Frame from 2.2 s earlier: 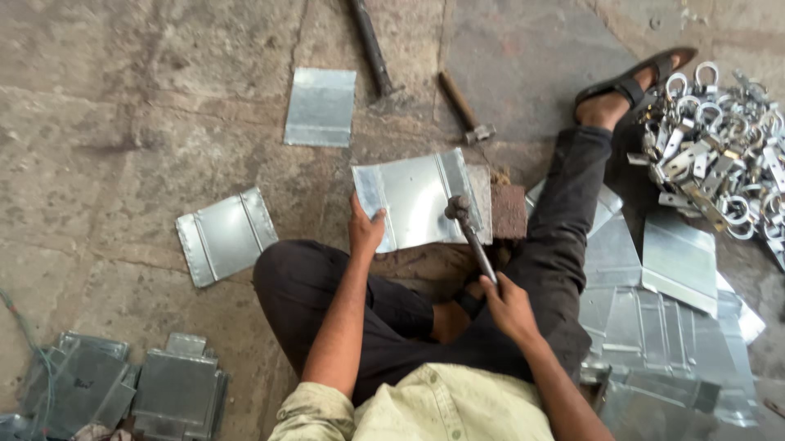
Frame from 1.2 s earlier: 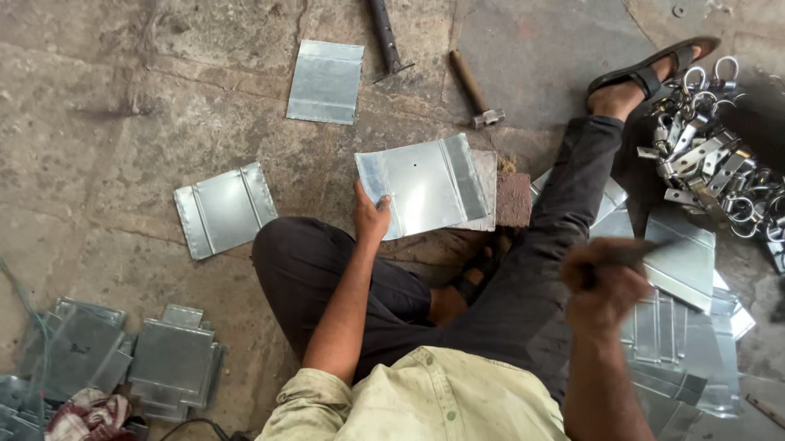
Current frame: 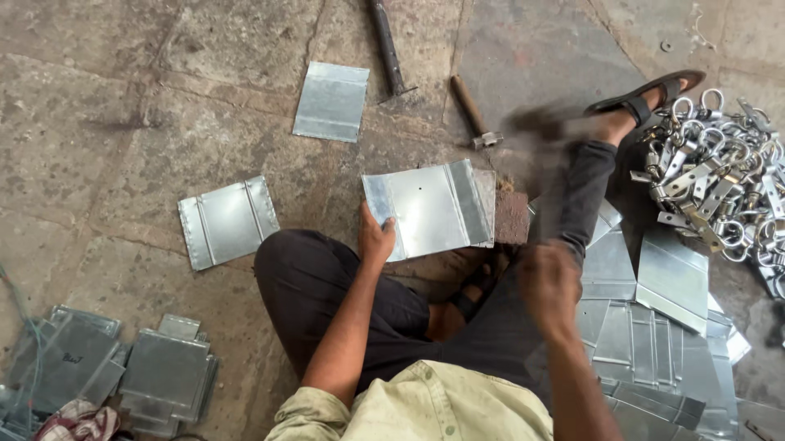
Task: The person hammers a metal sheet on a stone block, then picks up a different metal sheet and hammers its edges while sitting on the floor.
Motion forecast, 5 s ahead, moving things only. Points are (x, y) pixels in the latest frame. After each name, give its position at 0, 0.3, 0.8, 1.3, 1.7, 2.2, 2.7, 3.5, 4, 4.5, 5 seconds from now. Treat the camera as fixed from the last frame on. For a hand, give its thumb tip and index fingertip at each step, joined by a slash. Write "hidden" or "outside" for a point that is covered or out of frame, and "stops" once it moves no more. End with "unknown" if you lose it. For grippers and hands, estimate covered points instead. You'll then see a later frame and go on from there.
ball-peen hammer with metal handle: (548, 178) (704, 315) (685, 242) (505, 169) (607, 248) (734, 268) (541, 141) (696, 221) (508, 170) (487, 211) (676, 198)
right hand: (527, 256)/(533, 244) (572, 271)/(557, 251) (629, 266)/(587, 256) (515, 236)/(509, 247) (535, 255)/(527, 241) (663, 274)/(629, 241) (541, 223)/(535, 225) (670, 250)/(620, 231) (518, 227)/(511, 246) (502, 231)/(493, 251) (588, 248)/(567, 243)

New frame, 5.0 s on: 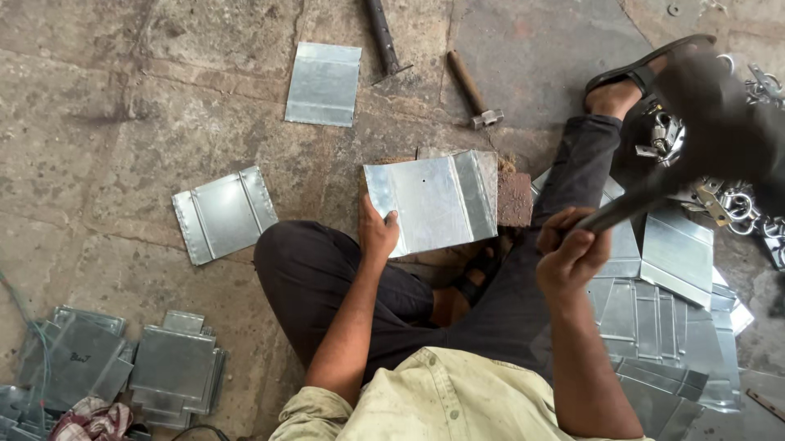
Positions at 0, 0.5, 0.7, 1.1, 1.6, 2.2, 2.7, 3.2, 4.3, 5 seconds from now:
ball-peen hammer with metal handle: (669, 178) (548, 155) (681, 219) (492, 195) (481, 228) (519, 213) (534, 225) (522, 232) (532, 229) (725, 357)
metal sheet with small hole: (429, 203) (420, 192) (418, 184) (415, 183) (408, 182) (424, 133) (440, 187) (444, 179) (428, 175) (425, 180)
left hand: (394, 211)/(365, 190) (387, 205)/(357, 188) (385, 196)/(361, 178) (383, 194)/(356, 177) (380, 199)/(351, 185) (399, 187)/(376, 180) (397, 228)/(414, 195) (458, 233)/(455, 199) (398, 183)/(371, 186) (401, 183)/(368, 185)
right hand: (581, 232)/(561, 227) (545, 227)/(533, 235) (570, 252)/(551, 252) (520, 250)/(522, 256) (502, 270)/(507, 275) (529, 262)/(522, 276) (537, 267)/(527, 282) (515, 272)/(523, 263) (521, 268)/(515, 276) (694, 376)/(655, 301)

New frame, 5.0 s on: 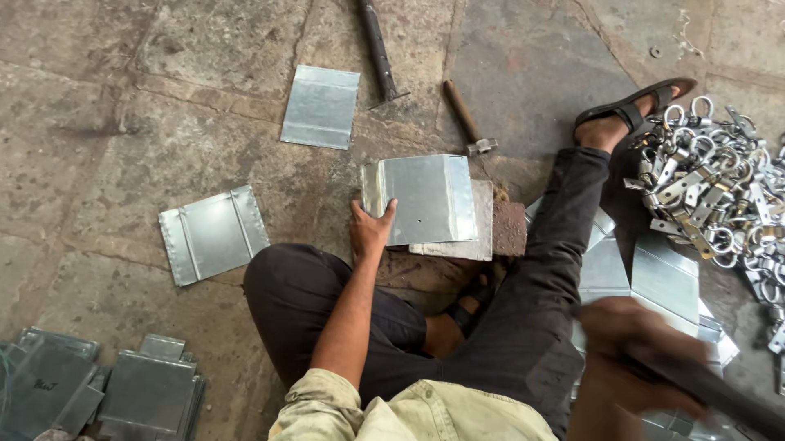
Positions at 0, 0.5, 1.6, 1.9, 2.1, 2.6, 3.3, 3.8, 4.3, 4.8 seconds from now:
ball-peen hammer with metal handle: (724, 394) (534, 224) (490, 250) (594, 219) (711, 357) (663, 220) (706, 255) (542, 186) (487, 209) (548, 193)
right hand: (693, 413)/(654, 335) (530, 280)/(521, 296) (490, 286)/(489, 291) (577, 292)/(561, 292) (631, 348)/(594, 297) (632, 290)/(597, 280) (630, 302)/(592, 273) (544, 249)/(527, 263) (494, 242)/(490, 258) (525, 220)/(506, 235)

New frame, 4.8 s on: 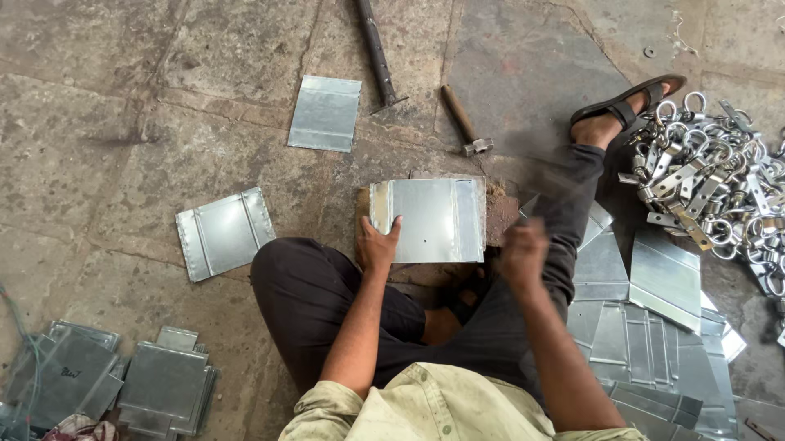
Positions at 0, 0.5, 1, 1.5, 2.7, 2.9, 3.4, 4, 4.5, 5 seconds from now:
ball-peen hammer with metal handle: (546, 196) (494, 212) (482, 202) (503, 224) (517, 246) (531, 245) (517, 254) (493, 248) (666, 273) (564, 166)
metal sheet with small hole: (426, 220) (424, 212) (423, 203) (422, 193) (417, 193) (450, 212) (451, 224) (430, 227) (422, 229) (420, 219)
left hand: (401, 220)/(362, 217) (398, 212)/(362, 213) (397, 200)/(359, 203) (398, 191)/(359, 196) (403, 222)/(381, 225) (415, 269)/(402, 269) (443, 210)/(414, 158) (407, 230)/(367, 215) (403, 232)/(360, 222) (398, 227)/(355, 221)
right hand: (523, 222)/(507, 238) (493, 236)/(495, 250) (496, 240)/(495, 254) (496, 259)/(492, 267) (519, 280)/(507, 299) (532, 281)/(517, 298) (517, 290)/(504, 305) (499, 284)/(491, 300) (580, 286)/(562, 269) (550, 232)/(530, 248)

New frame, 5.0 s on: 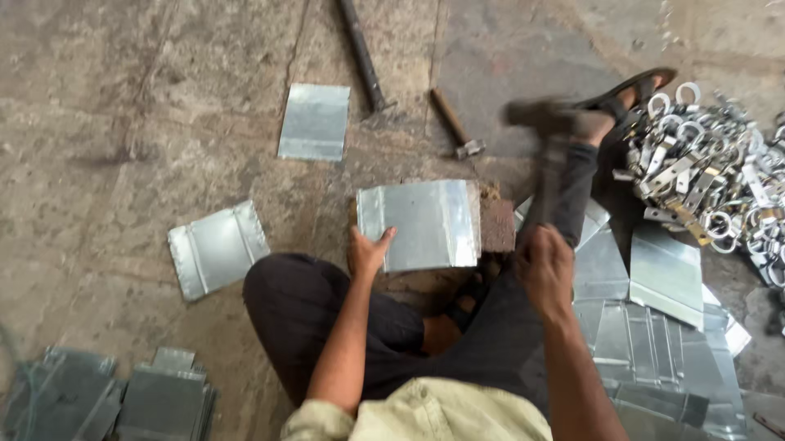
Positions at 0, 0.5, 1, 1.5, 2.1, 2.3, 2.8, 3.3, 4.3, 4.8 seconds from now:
ball-peen hammer with metal handle: (552, 165) (509, 186) (468, 221) (502, 237) (489, 240) (516, 193) (479, 231) (466, 246) (606, 298) (641, 287)
left hand: (395, 235)/(352, 230) (398, 232)/(363, 235) (393, 234)/(363, 238) (391, 232)/(362, 235) (386, 227)/(360, 230) (384, 224)/(357, 227) (385, 222)/(355, 224) stops
right hand: (542, 231)/(524, 248) (515, 239)/(510, 251) (487, 258)/(488, 263) (495, 265)/(495, 270) (492, 270)/(492, 279) (523, 250)/(513, 263) (494, 270)/(490, 283) (493, 276)/(494, 284) (544, 309)/(530, 299) (574, 317)/(548, 319)

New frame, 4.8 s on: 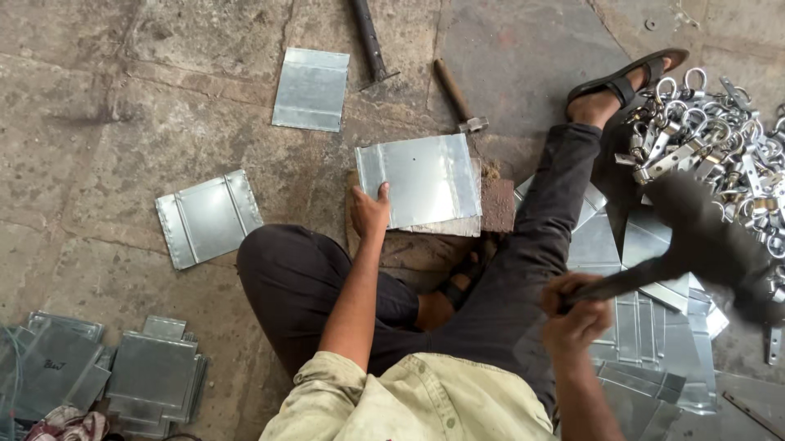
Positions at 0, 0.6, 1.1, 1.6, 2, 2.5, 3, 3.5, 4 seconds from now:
ball-peen hammer with metal handle: (656, 269) (542, 237) (618, 220) (513, 176) (484, 221) (491, 222) (488, 221) (490, 218) (486, 210)
metal sheet with small hole: (417, 181) (421, 182) (423, 205) (424, 211) (400, 193) (331, 98) (317, 93) stops
metal sheet with two ridges: (208, 218) (208, 218) (208, 218) (208, 218) (208, 218) (208, 218) (208, 218) (216, 207) (241, 213)
left hand: (387, 185)/(361, 190) (390, 188)/(359, 190) (392, 208)/(361, 207) (394, 211)/(367, 212) (351, 199)/(346, 206) (310, 138)/(290, 151) (223, 232)/(171, 242) (223, 252)/(162, 249) (224, 253)/(213, 266)
right hand: (584, 296)/(557, 296) (525, 280)/(521, 289) (570, 260)/(549, 256) (509, 216)/(502, 231) (495, 254)/(488, 277) (500, 255)/(495, 279) (500, 252)/(493, 278) (501, 245)/(495, 272) (496, 238)/(492, 265)

